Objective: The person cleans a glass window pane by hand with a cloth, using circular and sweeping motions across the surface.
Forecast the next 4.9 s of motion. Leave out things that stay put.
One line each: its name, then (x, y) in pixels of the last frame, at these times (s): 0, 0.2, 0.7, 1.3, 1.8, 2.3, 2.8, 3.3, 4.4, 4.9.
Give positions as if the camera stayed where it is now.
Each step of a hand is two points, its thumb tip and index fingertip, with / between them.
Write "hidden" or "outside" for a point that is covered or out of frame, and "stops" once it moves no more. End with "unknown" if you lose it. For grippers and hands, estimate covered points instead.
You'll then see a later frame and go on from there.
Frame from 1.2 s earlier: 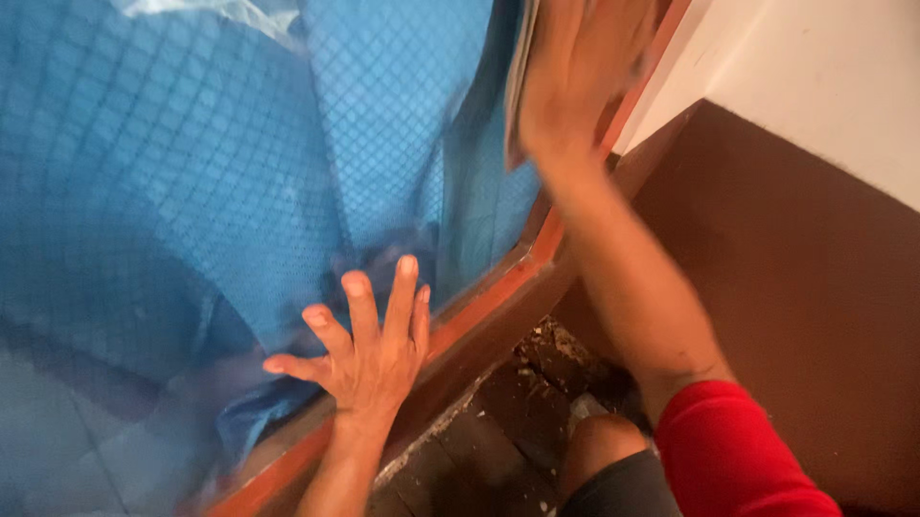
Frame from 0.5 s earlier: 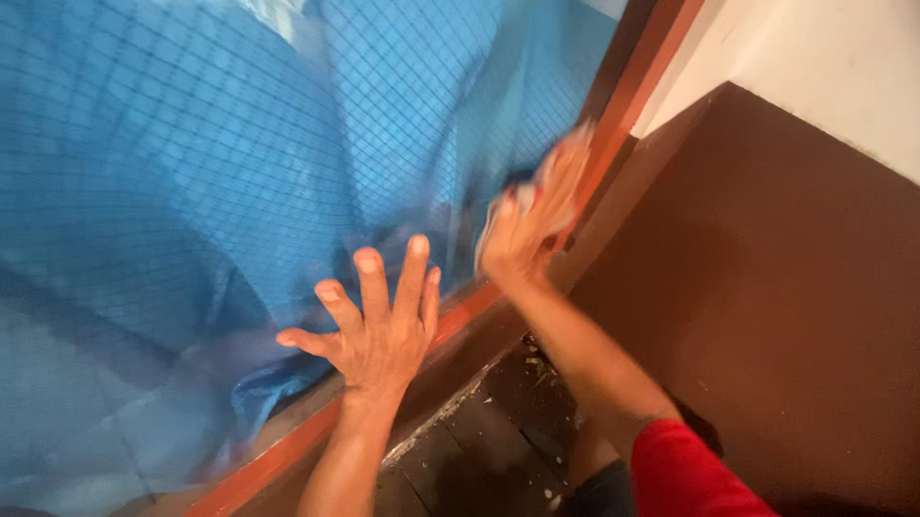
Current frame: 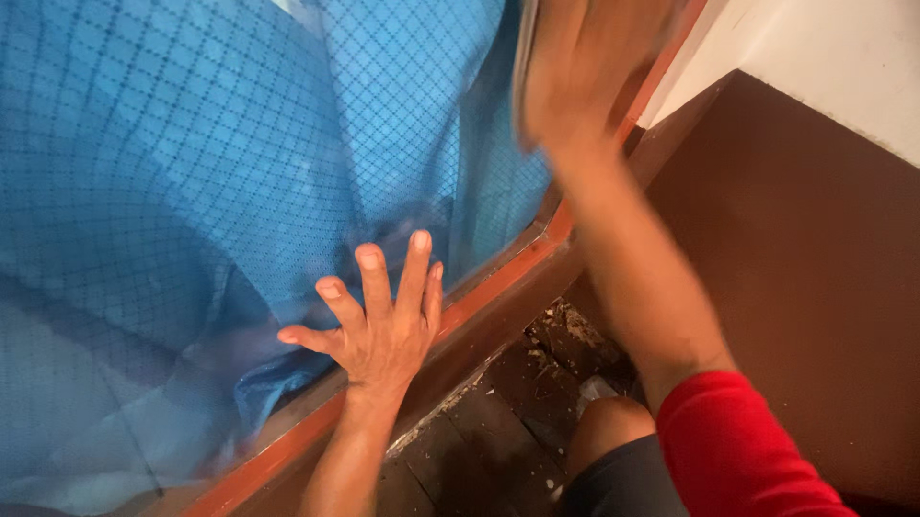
red and white checked cloth: (561, 50) (524, 200) (570, 10) (524, 157) (518, 162) (503, 60) (467, 252) (458, 62) (458, 44) (413, 289)
left hand: (429, 277)/(416, 238) (427, 278)/(416, 240) (429, 275)/(416, 238) (420, 277)/(411, 244) (376, 299)/(352, 261) (368, 296)/(340, 255) (365, 294)/(337, 259) (317, 309)/(306, 279) (261, 326)/(247, 289) (251, 327)/(221, 287)
right hand: (545, 47)/outside (498, 209)/(545, 154) outside (474, 164)/(524, 94) (468, 176)/(521, 104) (467, 47)/outside (420, 278)/(462, 230) (430, 40)/outside (396, 38)/outside (356, 334)/(386, 283)

